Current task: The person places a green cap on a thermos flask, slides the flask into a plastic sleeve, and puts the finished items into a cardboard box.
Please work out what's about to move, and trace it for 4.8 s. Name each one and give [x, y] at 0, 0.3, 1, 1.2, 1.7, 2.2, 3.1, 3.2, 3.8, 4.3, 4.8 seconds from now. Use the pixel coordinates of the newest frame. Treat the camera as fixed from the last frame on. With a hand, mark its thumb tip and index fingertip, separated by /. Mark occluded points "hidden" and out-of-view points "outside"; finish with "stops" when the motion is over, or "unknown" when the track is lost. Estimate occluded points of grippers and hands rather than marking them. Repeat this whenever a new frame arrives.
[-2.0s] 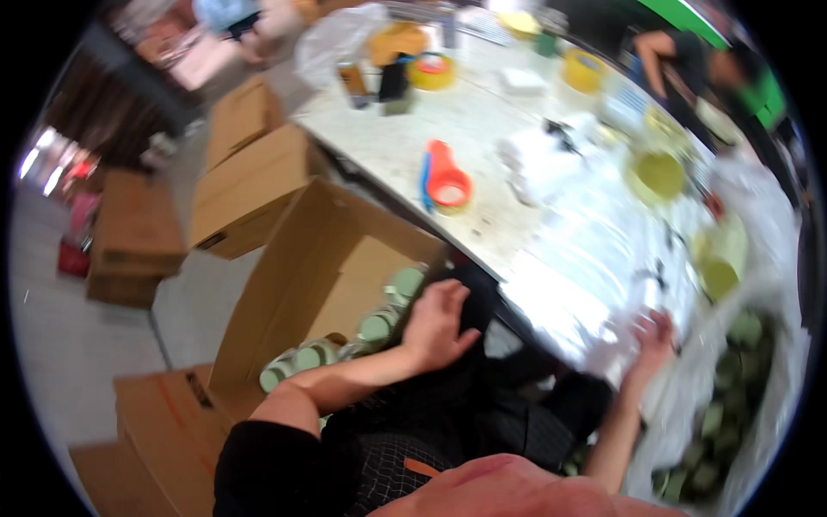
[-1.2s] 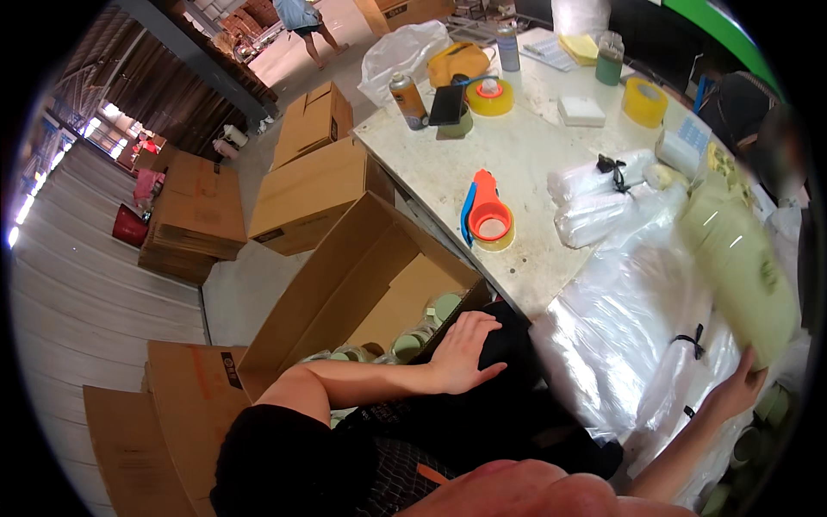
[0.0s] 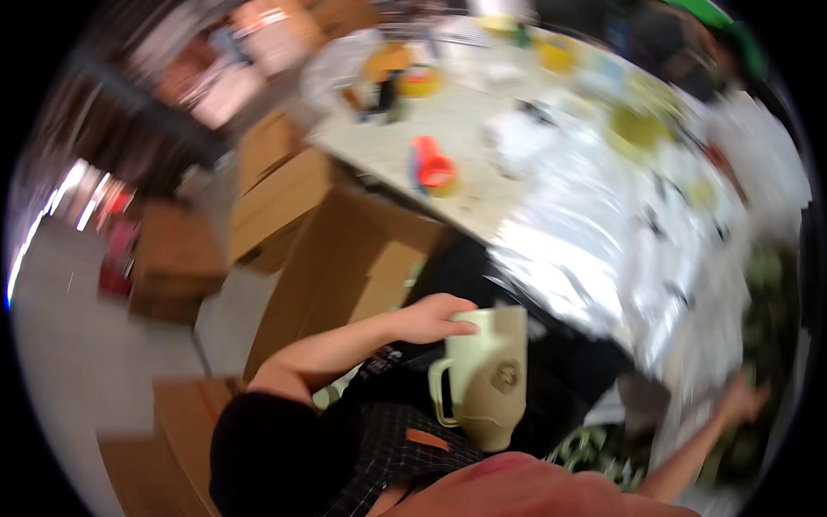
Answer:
pale green thermos flask: [488, 375] [494, 371] [480, 340] [450, 332] [476, 316] [503, 362] [522, 402] [531, 416] [446, 418] [455, 408] [482, 411]
green cup-shaped cap: hidden [744, 376] [601, 379] [551, 379] [482, 402] [465, 405] [433, 410] [441, 413] hidden hidden hidden
green ring-shaped base lid: hidden hidden hidden hidden hidden hidden [588, 454] [609, 456] [535, 426] [546, 400] [556, 388]
left hand: [467, 330]/[467, 330] [484, 329]/[477, 333] [443, 313]/[451, 314] [395, 322]/[411, 312] [425, 281]/[444, 268] [475, 340]/[483, 320] [482, 369]/[493, 350] [484, 377]/[494, 360] [467, 389]/[484, 371] [469, 406]/[482, 371] [472, 412]/[487, 370]
right hand: [744, 370]/[757, 378] [742, 368]/[746, 389] [595, 390]/[615, 358] [570, 378]/[566, 351] [502, 411]/[510, 384] [507, 449]/[510, 443] [578, 458]/[596, 461] [602, 456]/[616, 451] [502, 461]/[539, 422] [522, 431]/[552, 402] [548, 405]/[561, 385]

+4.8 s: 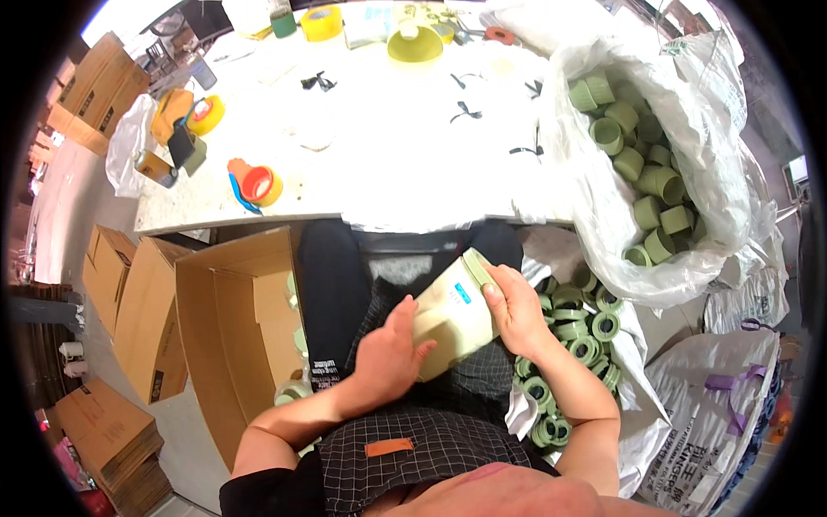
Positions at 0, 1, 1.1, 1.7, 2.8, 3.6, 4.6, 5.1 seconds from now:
pale green thermos flask: [448, 318] [441, 306] [443, 304] [438, 306] [361, 288] [304, 369] hidden hidden
green cup-shaped cap: hidden [388, 353] [392, 350] [390, 352] hidden [300, 383] hidden hidden
green ring-shaped base lid: [481, 271] [489, 274] [491, 273] [485, 273] [353, 211] hidden hidden hidden
clear plastic sleeve: [413, 174] [413, 174] [408, 176] [427, 183] [363, 276] [305, 372] hidden hidden
pale green thermos flask: hidden hidden hidden hidden [457, 62] [457, 62] [431, 325] [420, 287]
left hand: [429, 345]/[412, 301] [433, 211]/[430, 204] [429, 207]/[427, 200] [460, 204]/[467, 218] [336, 356]/[328, 336] [325, 390]/[323, 392] [375, 305]/[371, 279] [347, 289]/[358, 279]
right hand: [486, 287]/[483, 267] [499, 272]/[482, 246] [498, 271]/[483, 246] [470, 222]/[473, 215] [400, 368]/[392, 323] [361, 182]/[378, 150] [587, 247]/[599, 226] [625, 253]/[640, 261]

